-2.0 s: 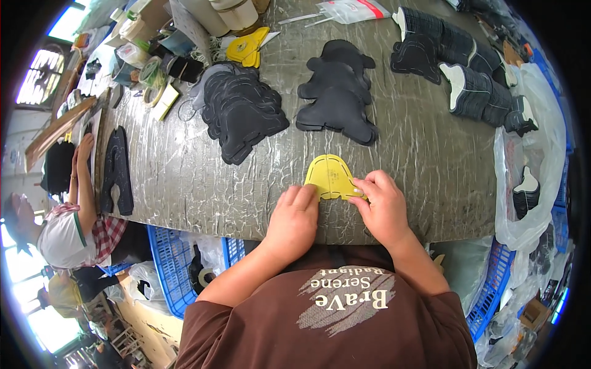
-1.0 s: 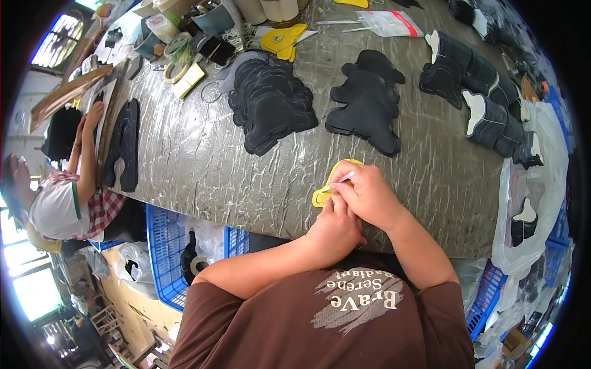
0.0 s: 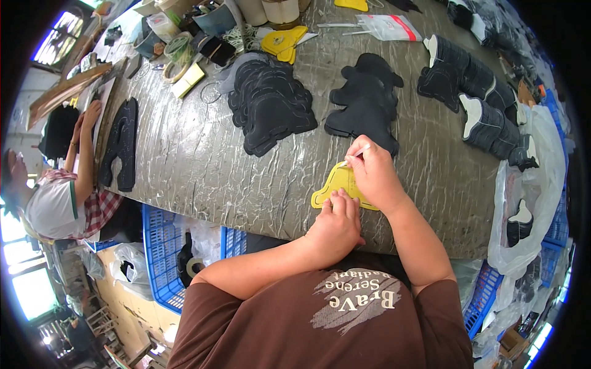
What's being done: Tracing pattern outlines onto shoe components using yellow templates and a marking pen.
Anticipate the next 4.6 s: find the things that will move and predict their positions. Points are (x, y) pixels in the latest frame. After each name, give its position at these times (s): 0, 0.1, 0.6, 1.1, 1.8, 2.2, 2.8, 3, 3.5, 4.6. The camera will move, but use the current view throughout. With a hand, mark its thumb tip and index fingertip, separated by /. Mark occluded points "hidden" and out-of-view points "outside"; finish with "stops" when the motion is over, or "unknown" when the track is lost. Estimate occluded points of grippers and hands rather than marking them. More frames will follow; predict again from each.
white marking pen: (358, 153) (359, 153) (364, 157) (373, 159) (389, 193) (392, 198) (397, 208) (394, 216) (395, 203) (346, 202)
left hand: (357, 241)/(351, 200) (357, 241)/(351, 200) (357, 241)/(351, 200) (357, 242)/(352, 200) (355, 242)/(350, 200) (353, 241)/(348, 199) (352, 242)/(349, 200) (351, 242)/(348, 200) (338, 188)/(338, 179) (343, 189)/(344, 178)
right hand: (348, 156)/(351, 156) (350, 155)/(354, 155) (357, 157)/(362, 155) (364, 160)/(369, 158) (381, 191)/(386, 190) (385, 195)/(388, 196) (389, 204)/(393, 206) (385, 212)/(391, 213) (387, 202)/(392, 203) (337, 206)/(343, 202)

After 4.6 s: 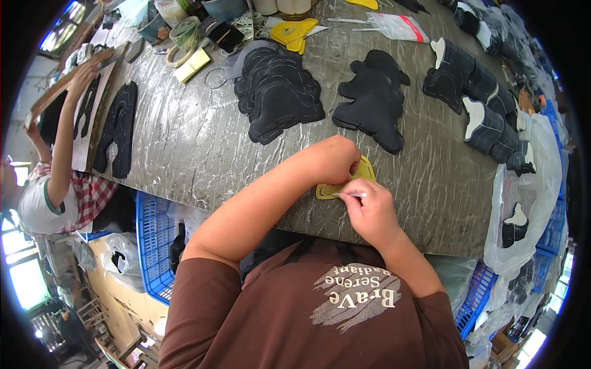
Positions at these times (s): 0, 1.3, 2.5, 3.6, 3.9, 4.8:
yellow slotted template: (356, 175) (356, 181) (247, 85) (349, 174) stops
white marking pen: (351, 195) (385, 196) (389, 122) (371, 190) stops
left hand: (346, 182)/(347, 171) (344, 184)/(345, 172) (240, 87)/(235, 90) (321, 196)/(325, 172) (318, 199)/(321, 185) (332, 212)/(342, 189)
right hand: (341, 198)/(348, 195) (375, 193)/(381, 194) (379, 141)/(392, 132) (362, 204)/(372, 186) stops

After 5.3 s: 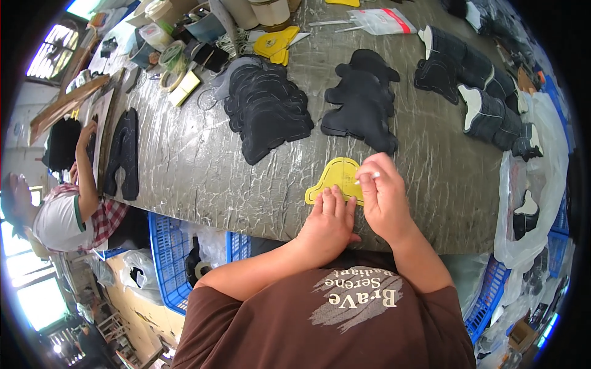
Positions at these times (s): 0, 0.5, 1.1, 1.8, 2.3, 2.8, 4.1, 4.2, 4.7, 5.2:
yellow slotted template: (341, 180) (328, 177) (339, 180) (341, 180) (343, 180) (342, 180) (343, 180) (344, 181) (350, 183) (351, 175)
white marking pen: (368, 178) (333, 178) (350, 155) (364, 153) (377, 161) (381, 178) (395, 203) (396, 206) (389, 208) (333, 197)
right hand: (356, 177)/(360, 175) (328, 183)/(330, 181) (339, 160)/(345, 158) (354, 153)/(359, 153) (367, 163)/(372, 162) (372, 177)/(376, 176) (385, 201)/(387, 201) (387, 204)/(390, 204) (382, 205)/(387, 207) (327, 200)/(329, 199)

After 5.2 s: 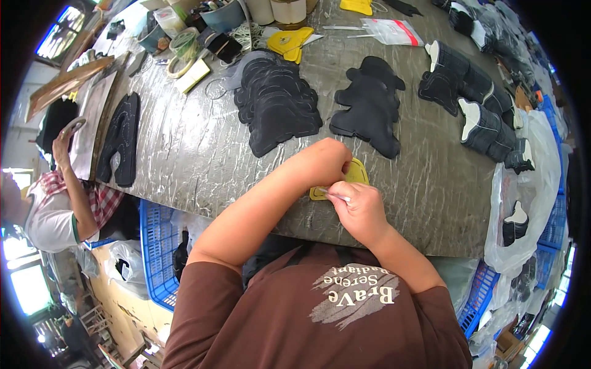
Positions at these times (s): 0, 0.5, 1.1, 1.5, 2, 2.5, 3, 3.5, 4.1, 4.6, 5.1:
yellow slotted template: (352, 175) (351, 175) (348, 180) (348, 182) (348, 182) (349, 184) (345, 180) (235, 107) (250, 129) (255, 135) (263, 138)
white marking pen: (336, 195) (331, 195) (354, 194) (366, 192) (368, 194) (384, 202) (389, 140) (379, 132) (375, 138) (373, 143) (389, 174)
black shoe piece: (368, 125) (368, 125) (368, 125) (368, 125) (368, 125) (368, 125) (368, 125) (361, 123) (359, 121) (357, 124) (358, 158)
left hand: (338, 181)/(337, 172) (338, 181)/(338, 172) (337, 182)/(338, 173) (336, 182)/(337, 173) (337, 181)/(337, 173) (337, 183)/(336, 173) (335, 172)/(336, 151) (216, 109)/(221, 110) (228, 128)/(232, 130) (234, 133)/(238, 138) (243, 136)/(246, 137)
right hand: (330, 197)/(333, 196) (327, 196)/(330, 197) (344, 195)/(351, 196) (354, 193)/(361, 192) (358, 194)/(364, 193) (376, 200)/(381, 201) (388, 148)/(391, 139) (376, 146)/(386, 139) (376, 141)/(384, 137) (376, 148)/(376, 143) (379, 184)/(378, 175)

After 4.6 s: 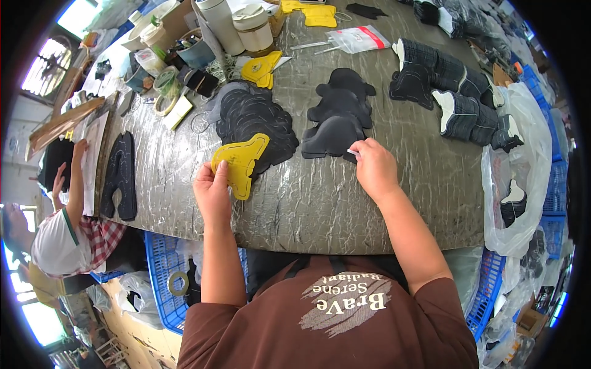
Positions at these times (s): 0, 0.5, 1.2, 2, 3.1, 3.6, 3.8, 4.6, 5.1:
yellow slotted template: (240, 161) (248, 164) (338, 193) (335, 194) (320, 194) (325, 194) (328, 193) (332, 192) (334, 192)
white marking pen: (354, 152) (372, 180) (361, 208) (360, 212) (324, 194) (332, 183) (335, 178) (344, 167) (352, 165)
black shoe piece: (335, 137) (338, 169) hidden hidden hidden hidden hidden hidden hidden
left hand: (221, 162)/(225, 166) (229, 164)/(232, 165) (318, 215)/(317, 196) (313, 216)/(315, 206) (337, 236)/(339, 214) (338, 233)/(337, 209) (338, 231)/(337, 206) unknown
right hand: (358, 157)/(356, 152) (364, 191)/(362, 183) (353, 217)/(362, 199) (353, 217)/(358, 200) (320, 196)/(321, 195) (327, 185)/(329, 183) (329, 179)/(333, 177) (338, 166)/(344, 165) (346, 166)/(352, 164)

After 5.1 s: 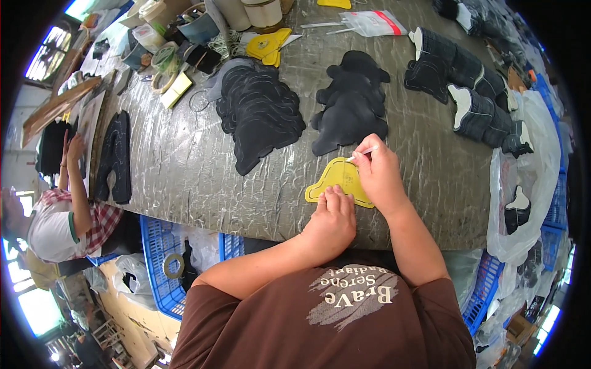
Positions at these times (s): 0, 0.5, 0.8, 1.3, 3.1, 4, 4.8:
white marking pen: (361, 154) (369, 159) (379, 171) (385, 193) (330, 201) (365, 194) (385, 203)
left hand: (341, 219)/(345, 195) (340, 219)/(344, 195) (340, 220)/(344, 195) (340, 219)/(344, 195) (336, 185)/(339, 176) stops
right hand: (355, 154)/(361, 153) (364, 157)/(369, 157) (372, 171)/(375, 170) (380, 191)/(382, 191) (325, 203)/(331, 203) (356, 193)/(361, 192) (380, 201)/(384, 202)

